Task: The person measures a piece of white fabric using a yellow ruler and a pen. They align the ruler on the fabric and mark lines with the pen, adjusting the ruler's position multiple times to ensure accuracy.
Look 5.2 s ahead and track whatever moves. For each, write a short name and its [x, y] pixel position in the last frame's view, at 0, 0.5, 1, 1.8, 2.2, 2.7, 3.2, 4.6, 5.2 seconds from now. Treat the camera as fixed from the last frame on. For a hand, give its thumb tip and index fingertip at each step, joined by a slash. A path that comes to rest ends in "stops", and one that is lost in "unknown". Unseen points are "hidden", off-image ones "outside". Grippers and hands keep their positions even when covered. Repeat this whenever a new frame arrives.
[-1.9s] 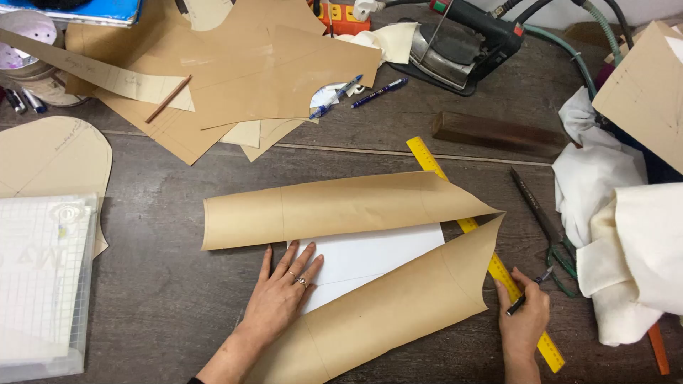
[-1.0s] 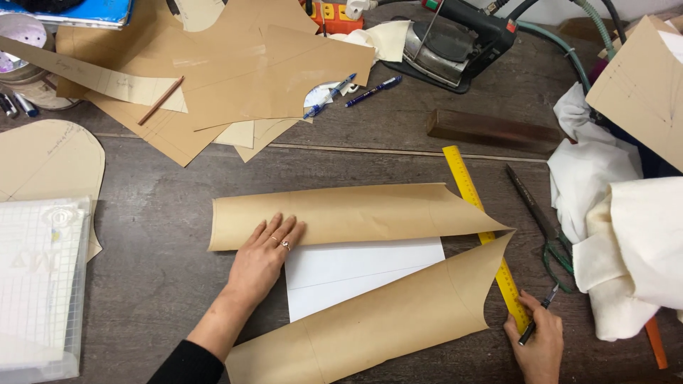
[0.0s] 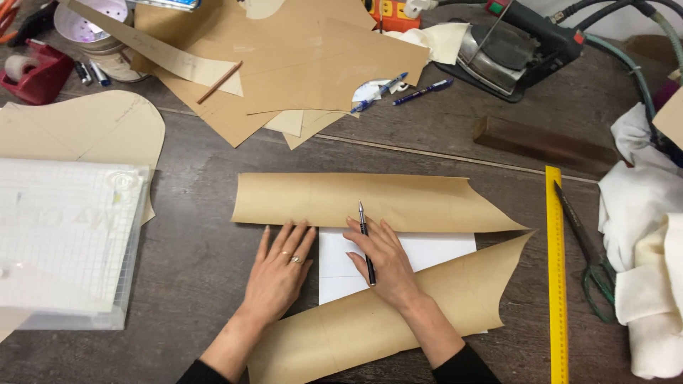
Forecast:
black pen: [366, 244] [370, 241] [375, 234] [375, 236] [375, 237] [378, 238] [366, 240] stops
brown paper half-sleeve pattern: [371, 203] [379, 202] [381, 202] [382, 202] [381, 203] [385, 206] stops
left hand: [308, 260]/[314, 230] [326, 253]/[327, 222] [332, 261]/[319, 217] stops
right hand: [350, 253]/[345, 237] [355, 249]/[349, 231] [356, 244]/[356, 224] [358, 244]/[356, 226] [358, 245]/[355, 227] [360, 245]/[359, 228] [350, 252]/[346, 232] stops

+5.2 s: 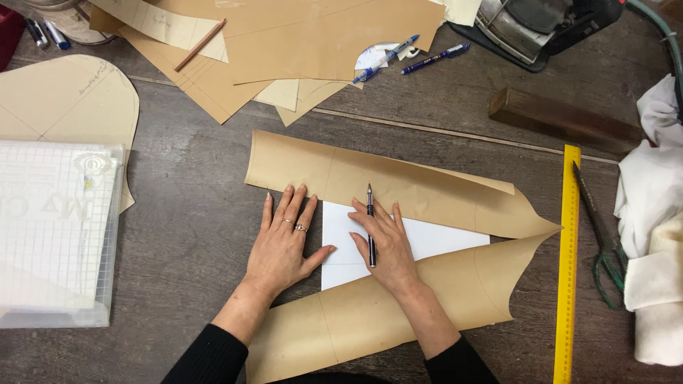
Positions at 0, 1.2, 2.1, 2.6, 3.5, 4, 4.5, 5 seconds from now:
black pen: [370, 225] [369, 224] [439, 251] [570, 307] [554, 341] [550, 338] [413, 295] [375, 292]
brown paper half-sleeve pattern: [392, 307] [392, 307] [392, 307] [392, 307] [396, 316] [397, 321] [406, 328] [403, 330]
left hand: [334, 248]/[316, 197] [325, 222]/[324, 201] [341, 254]/[326, 202] [342, 268]/[327, 197] [337, 288]/[325, 199] [336, 284]/[323, 201] [335, 272]/[328, 196] [338, 283]/[329, 199]
right hand: [353, 236]/[348, 217] [356, 234]/[349, 218] [413, 256]/[417, 235] [539, 289]/[551, 283] [525, 328]/[525, 317] [522, 328]/[521, 316] [387, 310]/[390, 284] [363, 309]/[356, 293]

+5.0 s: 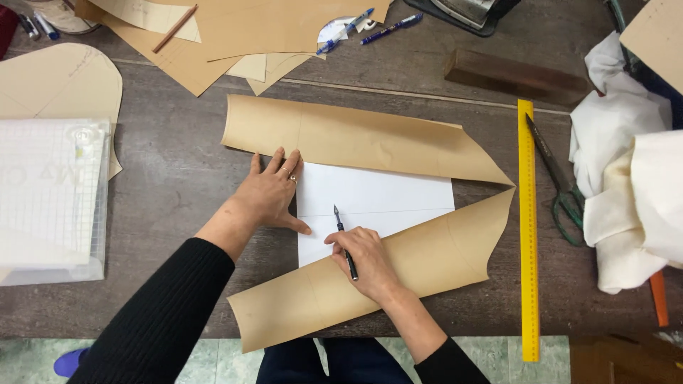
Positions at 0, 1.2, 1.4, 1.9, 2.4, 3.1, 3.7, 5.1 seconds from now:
black pen: [345, 243] [311, 257] stops
brown paper half-sleeve pattern: [371, 274] [369, 284] [369, 286] [366, 284] [362, 285] stops
left hand: [310, 238]/[299, 164] [307, 240]/[298, 165] [307, 240]/[298, 166] [307, 239]/[297, 165] [304, 237]/[298, 164] [298, 215]/[300, 162] [304, 234]/[299, 163] [303, 234]/[301, 162]
right hand: [335, 259]/[327, 243] [319, 273]/[316, 258] [319, 274]/[316, 260] [316, 272]/[314, 259] [313, 272]/[311, 262] stops

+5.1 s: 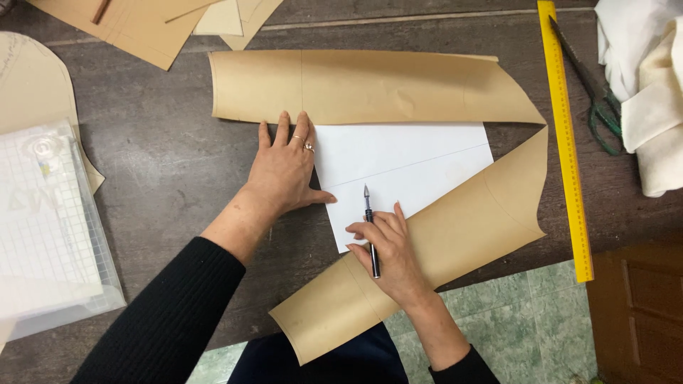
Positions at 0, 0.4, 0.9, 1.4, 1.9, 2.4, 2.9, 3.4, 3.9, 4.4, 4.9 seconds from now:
yellow ruler: [566, 137] [566, 137] [566, 137] [566, 137] [563, 144] [604, 156] [491, 197] [448, 165] [450, 167] [447, 150] [447, 150]
black pen: [371, 231] [372, 161] [193, 126] [102, 138] stops
brown paper half-sleeve pattern: [415, 251] [434, 253] [434, 253] [434, 253] [434, 253] [434, 253] [434, 253] [434, 253] [434, 253] [428, 270] [415, 259]
left hand: [331, 207]/[309, 127] [332, 208]/[309, 127] [304, 166]/[312, 127] [334, 207]/[309, 129] stops
right hand: [350, 247]/[348, 231] [355, 170]/[356, 149] [213, 154]/[186, 131] [455, 105]/[454, 71] [557, 202]/[568, 178] [590, 239]/[598, 222] [493, 239]/[495, 206] [444, 205]/[451, 178] [447, 251]/[447, 251] [403, 306]/[402, 299] [385, 294]/[372, 290]

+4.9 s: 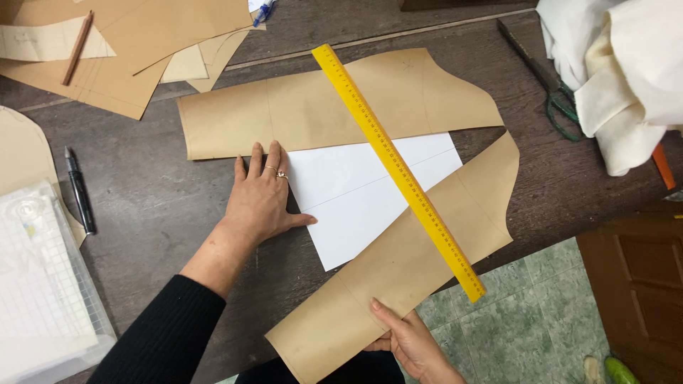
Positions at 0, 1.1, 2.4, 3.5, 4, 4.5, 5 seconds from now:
right hand: [374, 304]/[362, 301] [504, 136]/[517, 108] [348, 259]/[354, 252] [338, 268]/[344, 262] stops

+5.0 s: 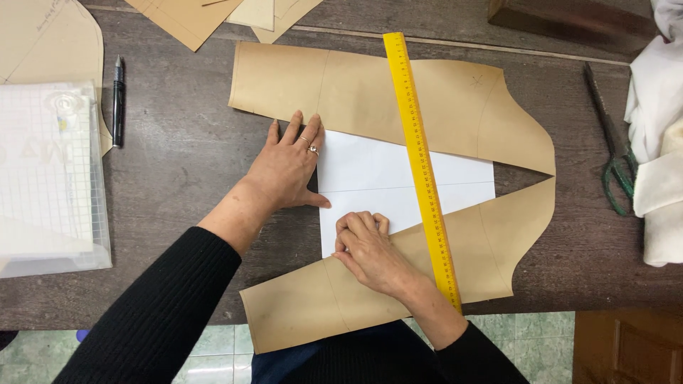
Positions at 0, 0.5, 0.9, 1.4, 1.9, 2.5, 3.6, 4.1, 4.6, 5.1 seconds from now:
right hand: [338, 256]/[346, 255] [339, 256]/[345, 256] [340, 257]/[345, 255] [339, 257]/[345, 253] [337, 256]/[345, 252] [335, 256]/[343, 252] [338, 255]/[344, 250] [337, 255]/[343, 251] [339, 254]/[344, 250] [331, 241]/[340, 234]

